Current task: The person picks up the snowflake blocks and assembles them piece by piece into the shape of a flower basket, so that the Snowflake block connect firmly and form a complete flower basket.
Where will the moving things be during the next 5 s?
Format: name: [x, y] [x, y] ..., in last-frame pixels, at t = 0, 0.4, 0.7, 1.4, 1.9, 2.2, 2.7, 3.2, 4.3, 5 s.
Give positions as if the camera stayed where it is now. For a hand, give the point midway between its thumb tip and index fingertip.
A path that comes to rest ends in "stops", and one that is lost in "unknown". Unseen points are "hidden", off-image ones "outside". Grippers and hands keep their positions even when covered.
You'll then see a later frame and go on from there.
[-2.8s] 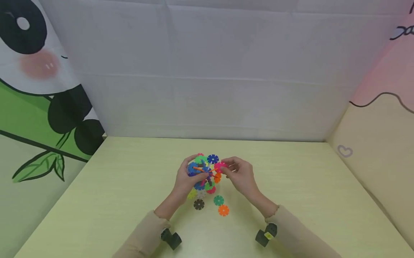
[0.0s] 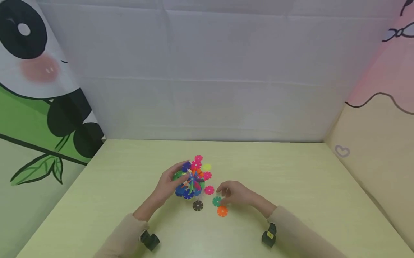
multicolored snowflake block basket: [191, 181] [189, 182] [192, 181] [207, 181] [207, 180] [207, 180] [210, 178] [215, 187] [196, 174] [211, 181]
pink snowflake block: [195, 166] [195, 167] [197, 166] [211, 165] [211, 164] [210, 165] [214, 161] [209, 174] [190, 164] [204, 169]
teal green snowflake block: [217, 201] [218, 202] [220, 198] [221, 168] [219, 167] [219, 168] [222, 164] [218, 171] [199, 158] [214, 165]
orange snowflake block: [222, 211] [222, 211] [222, 211] [222, 211] [222, 211] [222, 211] [222, 211] [222, 211] [223, 213] [227, 166]
left hand: [184, 168] [183, 169] [185, 168] [198, 167] [202, 169] [202, 171] [204, 169] [206, 176] [186, 165] [200, 172]
right hand: [213, 198] [211, 202] [214, 194] [215, 166] [214, 166] [213, 168] [218, 163] [215, 169] [218, 212] [222, 166]

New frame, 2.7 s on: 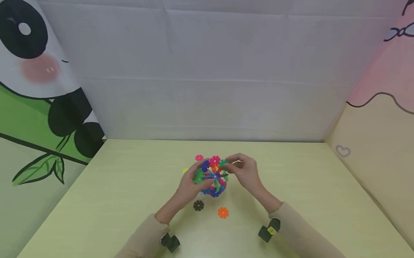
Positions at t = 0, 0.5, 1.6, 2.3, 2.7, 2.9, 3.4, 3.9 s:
multicolored snowflake block basket: [212, 178] [216, 186] [198, 174] [212, 181] stops
pink snowflake block: [215, 161] [210, 173] [191, 163] [205, 169] [206, 168] [206, 170] stops
teal green snowflake block: [223, 164] [220, 171] [200, 158] [215, 165] [217, 165] [216, 165] [218, 168] [214, 167]
orange snowflake block: [223, 213] [223, 213] [224, 212] [229, 166] [228, 168] stops
left hand: [205, 169] [207, 175] [187, 165] [201, 171] [206, 171] [211, 172] stops
right hand: [219, 163] [216, 168] [219, 211] [223, 166] [221, 167] stops

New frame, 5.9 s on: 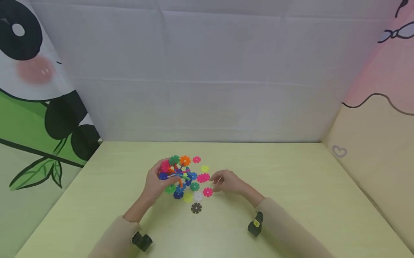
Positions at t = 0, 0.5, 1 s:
multicolored snowflake block basket: [177, 175] [171, 176] [194, 169]
pink snowflake block: [166, 166] [160, 166] [182, 162]
teal green snowflake block: [174, 160] [169, 161] [190, 156]
orange snowflake block: [185, 161] [179, 161] [201, 155]
pink snowflake block: [208, 192] [211, 190] [216, 161]
left hand: [173, 168] [167, 168] [190, 163]
right hand: [205, 185] [205, 190] [210, 161]

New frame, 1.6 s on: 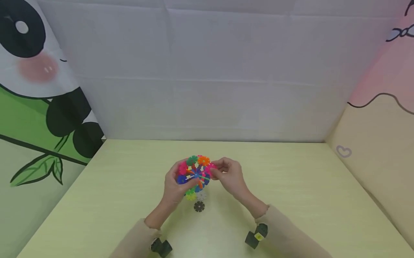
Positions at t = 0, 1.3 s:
multicolored snowflake block basket: [195, 174] [177, 173]
pink snowflake block: [183, 168] [164, 167]
teal green snowflake block: [192, 161] [171, 159]
orange snowflake block: [204, 161] [182, 159]
pink snowflake block: [210, 168] [190, 165]
left hand: [190, 169] [170, 166]

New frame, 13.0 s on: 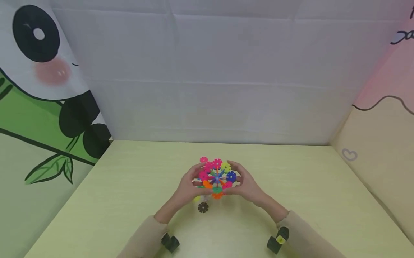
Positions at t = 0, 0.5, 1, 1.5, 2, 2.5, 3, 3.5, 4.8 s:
multicolored snowflake block basket: [217, 179] [224, 175] [241, 173] [261, 174] [270, 178] stops
yellow snowflake block: [226, 167] [232, 164] [249, 163] [269, 164] [275, 167] stops
left hand: [204, 175] [211, 172] [227, 171] [247, 171] [255, 176] [255, 175] [237, 170] [199, 184] [190, 204]
right hand: [219, 174] [227, 172] [244, 170] [266, 172] [276, 175] [275, 175] [279, 170] [255, 174] [203, 195]

